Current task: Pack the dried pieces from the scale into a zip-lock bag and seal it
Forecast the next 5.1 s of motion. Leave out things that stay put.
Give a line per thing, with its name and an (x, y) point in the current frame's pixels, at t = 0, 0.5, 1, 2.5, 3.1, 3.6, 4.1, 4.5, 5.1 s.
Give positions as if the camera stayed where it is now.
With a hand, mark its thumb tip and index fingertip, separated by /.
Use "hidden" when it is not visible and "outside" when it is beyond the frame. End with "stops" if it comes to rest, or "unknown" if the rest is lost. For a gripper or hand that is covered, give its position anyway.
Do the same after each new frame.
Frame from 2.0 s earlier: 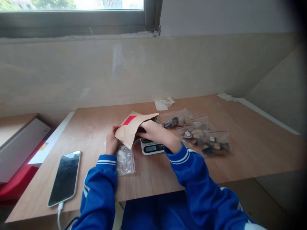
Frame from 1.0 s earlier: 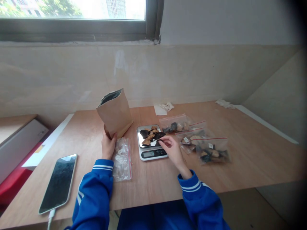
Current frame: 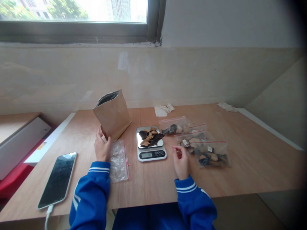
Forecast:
clear zip-lock bag with red seal: (118, 161) (116, 162) (116, 161) (128, 149) (127, 149) (128, 149) (128, 152) (127, 150) (124, 151)
right hand: (174, 149)/(173, 149) (173, 149)/(172, 149) (161, 154)/(158, 154) (139, 140)/(138, 144) (154, 147)/(151, 142) (154, 139)/(151, 135) (150, 145)/(146, 140) (147, 147)/(145, 146) (147, 135)/(148, 124)

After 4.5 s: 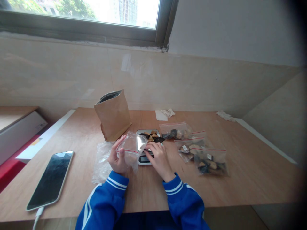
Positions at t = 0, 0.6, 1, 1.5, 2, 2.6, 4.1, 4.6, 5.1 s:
clear zip-lock bag with red seal: (131, 152) (128, 152) (128, 151) (128, 152) (129, 155) (126, 156) (126, 153) (142, 156) (152, 160)
bunch of dried brown pieces: (153, 137) (150, 138) (150, 138) (154, 137) (138, 138) (128, 153) (127, 159) (144, 159) (153, 165)
left hand: (121, 148)/(122, 138) (121, 147)/(121, 138) (119, 147)/(120, 138) (119, 146)/(120, 137) (122, 148)/(123, 138) (114, 145)/(118, 137) (112, 146)/(118, 140) (128, 153)/(125, 141) (136, 152)/(138, 151)
right hand: (147, 150)/(145, 149) (148, 138)/(149, 127) (147, 142)/(149, 135) (152, 134)/(152, 135) (128, 137)/(129, 139) (126, 128)/(125, 131) (146, 139)/(142, 138) (152, 150)/(145, 149) (175, 148)/(163, 152)

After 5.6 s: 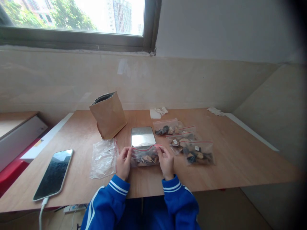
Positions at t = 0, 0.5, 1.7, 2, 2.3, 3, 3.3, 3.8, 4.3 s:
left hand: (132, 149)/(134, 151) (127, 148)/(131, 150) (133, 151)/(132, 150) (133, 151)/(132, 150) (133, 151)/(133, 151) (135, 153)/(134, 153) (135, 153)/(133, 156) (136, 154)/(136, 153) (138, 155)/(138, 155)
right hand: (157, 148)/(155, 149) (163, 147)/(159, 145) (160, 149)/(161, 148) (161, 148)/(161, 148) (161, 149)/(162, 149) (155, 151)/(154, 150) (155, 151)/(154, 150) (156, 152)/(154, 147) (153, 154)/(152, 152)

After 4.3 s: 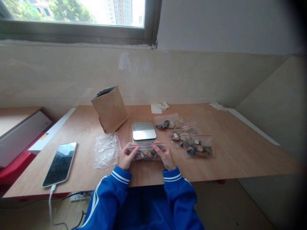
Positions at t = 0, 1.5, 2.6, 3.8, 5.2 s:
right hand: (154, 146)/(152, 145) (153, 146)/(152, 147) (151, 148)/(150, 149) (146, 149)/(147, 150) (142, 148)/(143, 149)

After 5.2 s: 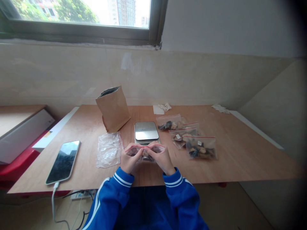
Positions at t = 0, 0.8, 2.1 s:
clear zip-lock bag with red seal: (145, 154) (150, 151) (172, 130)
bunch of dried brown pieces: (146, 157) (151, 155) (170, 133)
left hand: (144, 149)/(142, 148) (131, 137)/(141, 145) unknown
right hand: (145, 148)/(146, 149) (169, 136)/(155, 146) (175, 122)/(178, 118)

